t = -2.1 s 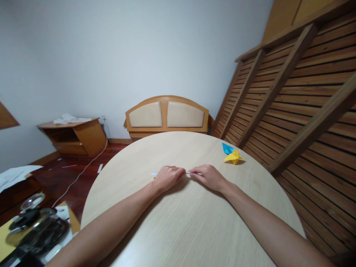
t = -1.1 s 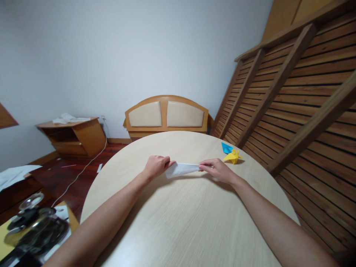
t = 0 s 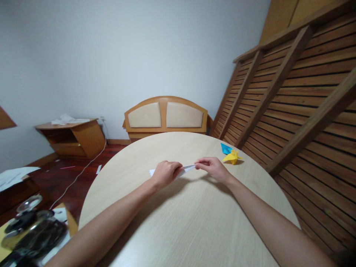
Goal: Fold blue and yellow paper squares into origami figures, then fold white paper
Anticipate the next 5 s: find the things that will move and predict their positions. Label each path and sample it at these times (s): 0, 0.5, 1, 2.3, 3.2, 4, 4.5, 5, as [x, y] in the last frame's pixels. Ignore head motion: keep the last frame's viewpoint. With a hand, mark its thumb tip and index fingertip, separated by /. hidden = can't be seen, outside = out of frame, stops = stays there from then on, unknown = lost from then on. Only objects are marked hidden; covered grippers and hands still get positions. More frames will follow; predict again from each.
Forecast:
folded white paper: [180, 171] [177, 177] [185, 166] [173, 188] [177, 184] [183, 180] [183, 179] [173, 172]
left hand: [182, 168]/[181, 170] [183, 169]/[183, 170] [175, 163]/[174, 166] [179, 187]/[178, 181] [181, 188]/[182, 180] [178, 185]/[183, 184] [178, 185]/[180, 186] [183, 184]/[182, 181]
right hand: [195, 166]/[194, 166] [187, 169]/[187, 158] [200, 156]/[204, 150] [192, 179]/[189, 181] [193, 179]/[191, 181] [195, 181]/[192, 183] [195, 184]/[192, 185] [195, 181]/[189, 180]

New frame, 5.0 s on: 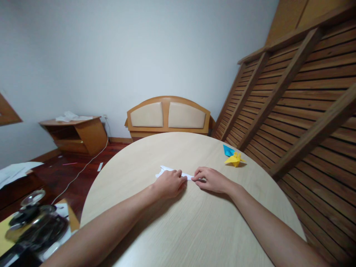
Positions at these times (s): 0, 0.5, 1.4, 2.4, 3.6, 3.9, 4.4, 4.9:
folded white paper: [175, 173] [174, 173] [176, 168] [187, 169] [189, 168] [193, 173] [199, 177] [198, 178]
left hand: [185, 185]/[184, 182] [188, 187]/[188, 180] [190, 189]/[189, 175] [188, 181]/[188, 177] [190, 187]/[191, 178] [186, 189]/[192, 180] [186, 184]/[191, 182] [186, 182]/[190, 182]
right hand: [197, 183]/[191, 182] [205, 183]/[200, 184] [200, 181]/[198, 184] [193, 182]/[188, 182] [198, 183]/[191, 181] [198, 181]/[191, 173] [204, 183]/[198, 169] [201, 183]/[196, 172]

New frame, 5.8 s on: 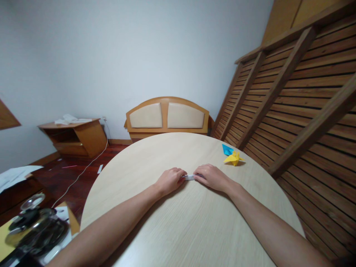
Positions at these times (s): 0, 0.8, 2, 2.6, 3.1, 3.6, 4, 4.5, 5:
folded white paper: [191, 177] [192, 175] [191, 178] [192, 177] [195, 175] [198, 176] [194, 178] [199, 173] [195, 168]
left hand: [184, 178]/[186, 177] [184, 176]/[185, 177] [188, 177]/[186, 180] [183, 178]/[185, 180] [181, 179]/[183, 180] [188, 180]/[185, 183] [186, 180]/[183, 182] [184, 176]/[181, 179] [182, 170]/[183, 175]
right hand: [194, 177]/[194, 177] [194, 173]/[194, 176] [193, 177]/[192, 178] [196, 175]/[194, 178] [201, 174]/[199, 176] [191, 180]/[191, 180] [197, 176]/[197, 179] [208, 169]/[207, 171] [199, 173]/[195, 166]

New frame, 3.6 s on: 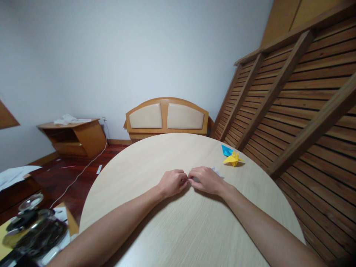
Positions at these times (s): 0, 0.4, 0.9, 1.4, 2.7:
folded white paper: [198, 177] [194, 178] [199, 174] [195, 168] [193, 169]
left hand: [188, 181]/[185, 184] [186, 181]/[183, 183] [184, 177]/[181, 180] [182, 171]/[183, 176] [180, 173]/[181, 173]
right hand: [191, 181]/[191, 181] [197, 177]/[197, 180] [208, 170]/[207, 172] [199, 174]/[196, 167] [199, 169]/[201, 171]

